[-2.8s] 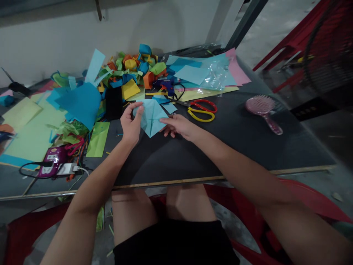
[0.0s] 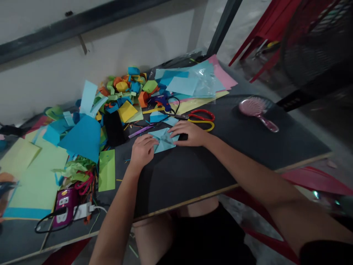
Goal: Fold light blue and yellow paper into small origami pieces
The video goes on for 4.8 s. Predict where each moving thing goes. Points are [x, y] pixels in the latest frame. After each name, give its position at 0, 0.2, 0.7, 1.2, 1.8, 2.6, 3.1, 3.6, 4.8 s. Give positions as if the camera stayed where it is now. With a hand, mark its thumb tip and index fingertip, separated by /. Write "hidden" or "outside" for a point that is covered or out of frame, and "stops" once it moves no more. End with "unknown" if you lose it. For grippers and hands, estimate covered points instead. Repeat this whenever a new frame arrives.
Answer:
left hand: [150, 144]/[158, 145] [155, 145]/[160, 145] [162, 153]/[159, 146] [162, 151]/[158, 149] [163, 149]/[162, 146] [160, 155]/[160, 152] [164, 154]/[163, 152] [163, 150]/[163, 151] [161, 148]/[162, 149]
right hand: [173, 143]/[169, 140] [172, 140]/[171, 139] [169, 137]/[167, 139] [173, 143]/[163, 143] [171, 147]/[169, 149] [175, 145]/[172, 147] [177, 147]/[174, 148] [173, 146]/[172, 148] [170, 144]/[173, 145]

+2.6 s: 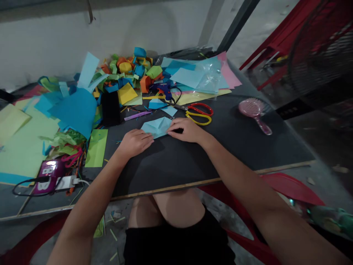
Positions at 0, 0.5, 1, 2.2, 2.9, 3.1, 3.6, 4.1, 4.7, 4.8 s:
left hand: [152, 141]/[153, 139] [156, 140]/[156, 138] [156, 136]/[156, 137] [154, 134]/[154, 135] [152, 131]/[150, 134] [152, 131]/[149, 134] [151, 132]/[152, 128] [156, 147]/[155, 134] [164, 152]/[155, 135] [164, 152]/[155, 134]
right hand: [168, 133]/[165, 135] [170, 135]/[167, 136] [166, 133]/[165, 135] [163, 131]/[167, 134] [164, 127]/[171, 130] [164, 127]/[170, 130] [163, 127]/[170, 129] [162, 125]/[170, 127] [156, 147]/[149, 135] [160, 146]/[156, 132]

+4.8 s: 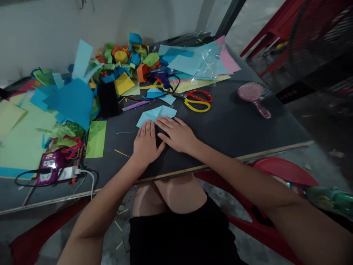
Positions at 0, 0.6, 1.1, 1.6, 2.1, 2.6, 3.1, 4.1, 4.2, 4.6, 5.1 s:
light blue origami paper: [156, 115] [158, 119] [149, 135] [156, 129] [153, 128] [156, 127] [157, 127] [154, 127] stops
left hand: [163, 140]/[153, 123] [157, 135]/[151, 124] [148, 137]/[149, 126] [156, 139]/[151, 132] [153, 138]/[153, 133] [151, 131]/[148, 135] [148, 131]/[149, 130] [149, 134]/[149, 129] [150, 136]/[149, 128] [149, 134]/[149, 128] [155, 142]/[154, 129]
right hand: [159, 134]/[154, 121] [169, 135]/[167, 128] [162, 144]/[152, 147] [159, 138]/[159, 138] [160, 133]/[157, 135] [162, 126]/[162, 129] [163, 125]/[162, 124] [159, 131]/[156, 130] stops

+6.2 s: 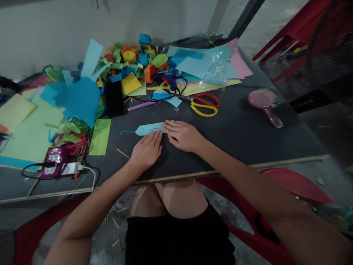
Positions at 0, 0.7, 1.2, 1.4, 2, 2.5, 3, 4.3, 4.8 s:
light blue origami paper: [156, 128] [154, 127] [154, 126] [154, 126] [156, 127] [161, 128] [153, 128] [156, 128] [162, 124]
left hand: [159, 146]/[161, 133] [158, 145]/[157, 131] [159, 145]/[156, 130] [159, 145]/[156, 128] [159, 144]/[150, 126] [156, 127]/[155, 120] [150, 128]/[145, 113] [155, 132]/[155, 126] [156, 133]/[155, 135]
right hand: [168, 135]/[160, 129] [167, 134]/[158, 128] [159, 137]/[157, 127] [159, 144]/[155, 126] [169, 148]/[163, 131] [169, 125]/[163, 122] [159, 129]/[155, 128] [156, 126]/[155, 125] [165, 118]/[163, 119]

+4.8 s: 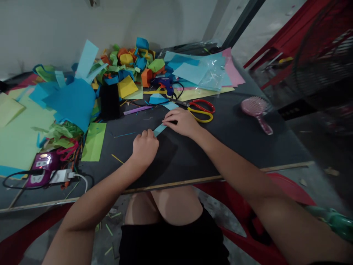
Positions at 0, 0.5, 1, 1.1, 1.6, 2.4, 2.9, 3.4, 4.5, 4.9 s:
light blue origami paper: [159, 130] [157, 132] [157, 123] [157, 123] [156, 124] [156, 126] [155, 122] [153, 118] stops
left hand: [153, 139]/[152, 140] [153, 137]/[151, 132] [153, 126]/[153, 122] [153, 126]/[154, 123] [151, 126]/[153, 125] [149, 127]/[154, 125] [145, 123]/[147, 123] [140, 118]/[137, 113] [141, 117]/[138, 114] [143, 117]/[141, 114]
right hand: [162, 124]/[160, 125] [158, 133]/[154, 129] [160, 123]/[161, 122] [161, 122]/[161, 122] [160, 123]/[160, 123] [156, 124]/[158, 127] [163, 121]/[162, 122] [166, 118]/[167, 120] [166, 118]/[165, 119] [165, 120]/[164, 121]

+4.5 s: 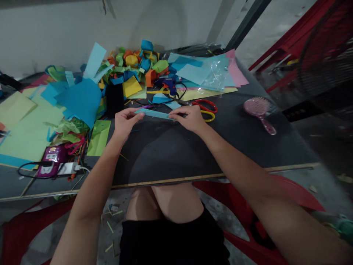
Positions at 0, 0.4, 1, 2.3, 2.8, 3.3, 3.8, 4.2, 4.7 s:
light blue origami paper: [156, 114] [156, 116] [156, 114] [159, 120] [157, 125] [158, 123] [159, 123] [159, 124] [161, 124]
left hand: [145, 114]/[142, 111] [146, 114]/[145, 111] [143, 112]/[142, 112] [151, 122]/[150, 120] [157, 130]/[157, 120] [154, 127]/[152, 128] [156, 126]/[155, 126] [153, 126]/[153, 129] [154, 128]/[152, 135]
right hand: [168, 116]/[168, 117] [167, 118]/[166, 119] [169, 114]/[169, 114] [167, 118]/[165, 117] [162, 125]/[159, 126] [163, 123]/[159, 121] [160, 124]/[159, 124] [161, 122]/[161, 122] [166, 122]/[167, 126]

